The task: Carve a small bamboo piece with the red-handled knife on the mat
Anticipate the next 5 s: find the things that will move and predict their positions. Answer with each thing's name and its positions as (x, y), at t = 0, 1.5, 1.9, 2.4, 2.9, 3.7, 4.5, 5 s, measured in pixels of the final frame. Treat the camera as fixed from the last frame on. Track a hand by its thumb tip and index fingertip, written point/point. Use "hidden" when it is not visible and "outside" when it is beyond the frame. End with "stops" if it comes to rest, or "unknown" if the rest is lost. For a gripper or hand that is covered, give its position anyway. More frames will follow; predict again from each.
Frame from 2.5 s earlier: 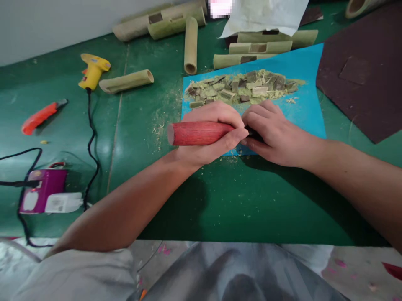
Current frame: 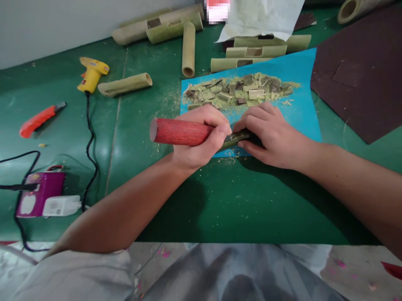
red-handled carving knife: (188, 133) (191, 121) (202, 125) (217, 101) (221, 95) (213, 90) (221, 94) (211, 90)
left hand: (230, 126)/(228, 137) (238, 113)/(233, 127) (252, 127)/(233, 133) (259, 100)/(240, 118) (257, 93)/(236, 116) (242, 93)/(227, 119) (258, 91)/(233, 117) (254, 84)/(233, 111)
right hand: (240, 142)/(235, 137) (238, 144)/(243, 140) (236, 144)/(241, 143) (235, 143)/(238, 137) (235, 148)/(238, 140) (235, 146)/(237, 143) (234, 148)/(235, 143) (237, 147)/(237, 144)

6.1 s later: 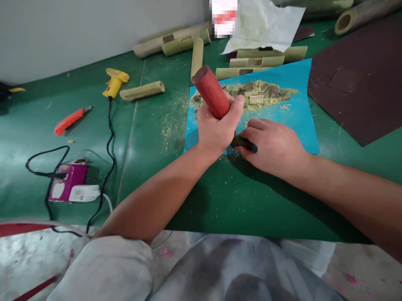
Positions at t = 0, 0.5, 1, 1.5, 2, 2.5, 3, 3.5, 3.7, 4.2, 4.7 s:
red-handled carving knife: (213, 94) (229, 97) (206, 86) (177, 66) (201, 111) (255, 66) (298, 60) (290, 61) (285, 74) (277, 80) (275, 75)
small dark green bamboo piece: (237, 140) (245, 137) (237, 136) (232, 140) (236, 142) (236, 142) (242, 141) (243, 132) (242, 126) stops
left hand: (243, 94)/(233, 115) (251, 95)/(234, 119) (256, 70)/(233, 111) (257, 54)/(233, 87) (241, 105)/(230, 84) (241, 105)/(226, 80) (235, 146)/(237, 141) (237, 137)/(240, 133) (237, 130)/(242, 125) (239, 133)/(241, 128) (240, 131)/(241, 127)
right hand: (241, 146)/(243, 145) (241, 142)/(243, 143) (240, 142)/(242, 138) (245, 142)/(245, 139) (242, 125)/(239, 97) (253, 99)/(246, 79) (255, 81)/(258, 73) (250, 59)/(259, 82) (249, 67)/(258, 88) (241, 82)/(254, 99) (241, 80)/(258, 98)

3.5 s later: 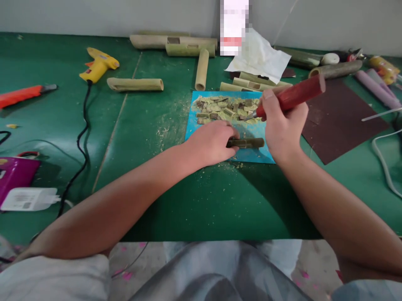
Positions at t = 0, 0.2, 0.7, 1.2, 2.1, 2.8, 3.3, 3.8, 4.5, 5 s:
red-handled carving knife: (291, 98) (285, 106) (277, 108) (275, 104) (272, 97) (277, 99) (294, 104) (260, 101) (196, 71) (206, 79)
left hand: (234, 148)/(236, 144) (235, 141)/(237, 137) (236, 144)/(236, 139) (237, 143)/(237, 139) (239, 145)/(237, 137) (240, 146)/(235, 140) (244, 141)/(236, 130) (249, 129)/(250, 97) (214, 94)/(206, 72) (225, 98)/(216, 80)
right hand: (262, 88)/(264, 106) (260, 94)/(261, 110) (249, 103)/(256, 118) (247, 101)/(259, 118) (243, 99)/(259, 115) (251, 92)/(259, 113) (286, 90)/(268, 99) unknown

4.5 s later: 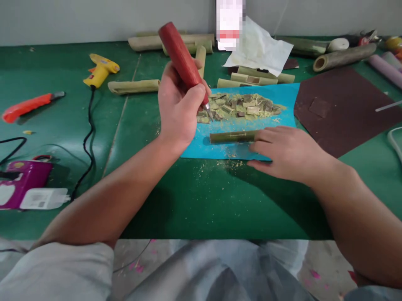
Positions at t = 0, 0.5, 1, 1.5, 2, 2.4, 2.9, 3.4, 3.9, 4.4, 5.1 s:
red-handled carving knife: (185, 67) (197, 75) (204, 78) (211, 91) (226, 113) (218, 114) (218, 117) (222, 113) (228, 109) (223, 111) (216, 100)
small dark green bamboo piece: (236, 137) (236, 137) (236, 137) (233, 152) (236, 153) (231, 153) (232, 152) (233, 150) (231, 147) stops
blue paper mat: (242, 125) (242, 123) (241, 138) (243, 135) stops
left hand: (206, 90)/(197, 67) (216, 93)/(208, 75) (225, 97)/(215, 80) (232, 110)/(224, 95) (242, 132)/(240, 125) (245, 122)/(234, 133) (244, 123)/(237, 132) (242, 123)/(236, 131) (253, 114)/(234, 127) (256, 116)/(233, 129) (250, 103)/(229, 126)
right hand: (249, 156)/(254, 152) (247, 155)/(248, 159) (237, 171)/(242, 177) (250, 155)/(253, 153) (237, 156)/(242, 155) (232, 159)/(235, 155) (232, 156)/(236, 156) (232, 154)/(235, 153) stops

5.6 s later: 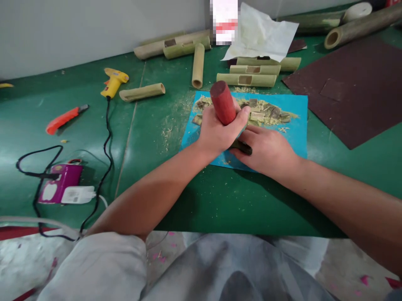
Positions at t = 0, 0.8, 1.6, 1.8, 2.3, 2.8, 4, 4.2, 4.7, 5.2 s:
red-handled carving knife: (224, 105) (221, 99) (218, 101) (219, 100) (217, 95) (219, 102) (220, 101) (222, 103) (221, 100) (191, 78)
small dark green bamboo piece: (237, 145) (236, 144) (235, 146) (235, 145) (236, 145) (235, 146) (236, 146) (236, 146) (234, 146) (228, 143)
left hand: (257, 104)/(235, 124) (254, 101)/(233, 123) (254, 99)/(232, 124) (250, 102)/(232, 125) (248, 97)/(231, 122) (250, 104)/(234, 125) (251, 100)/(234, 124) (253, 106)/(236, 126) (248, 107)/(230, 126) (242, 70)/(220, 104)

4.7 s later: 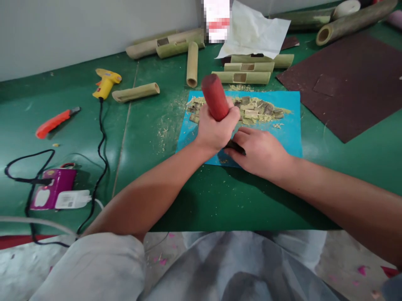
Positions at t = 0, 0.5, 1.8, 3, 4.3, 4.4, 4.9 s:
red-handled carving knife: (216, 98) (184, 76) (213, 88) (197, 140) (199, 141) (199, 141) (188, 140)
left hand: (243, 104)/(226, 124) (234, 66)/(215, 102) (238, 90)/(235, 122) (225, 138)/(224, 137) (234, 139)/(229, 140) (233, 139)/(229, 140) (226, 136)/(216, 143)
right hand: (230, 148)/(233, 146) (234, 144)/(233, 144) (242, 140)/(236, 136) (241, 136)/(233, 134) (235, 142)/(228, 139) stops

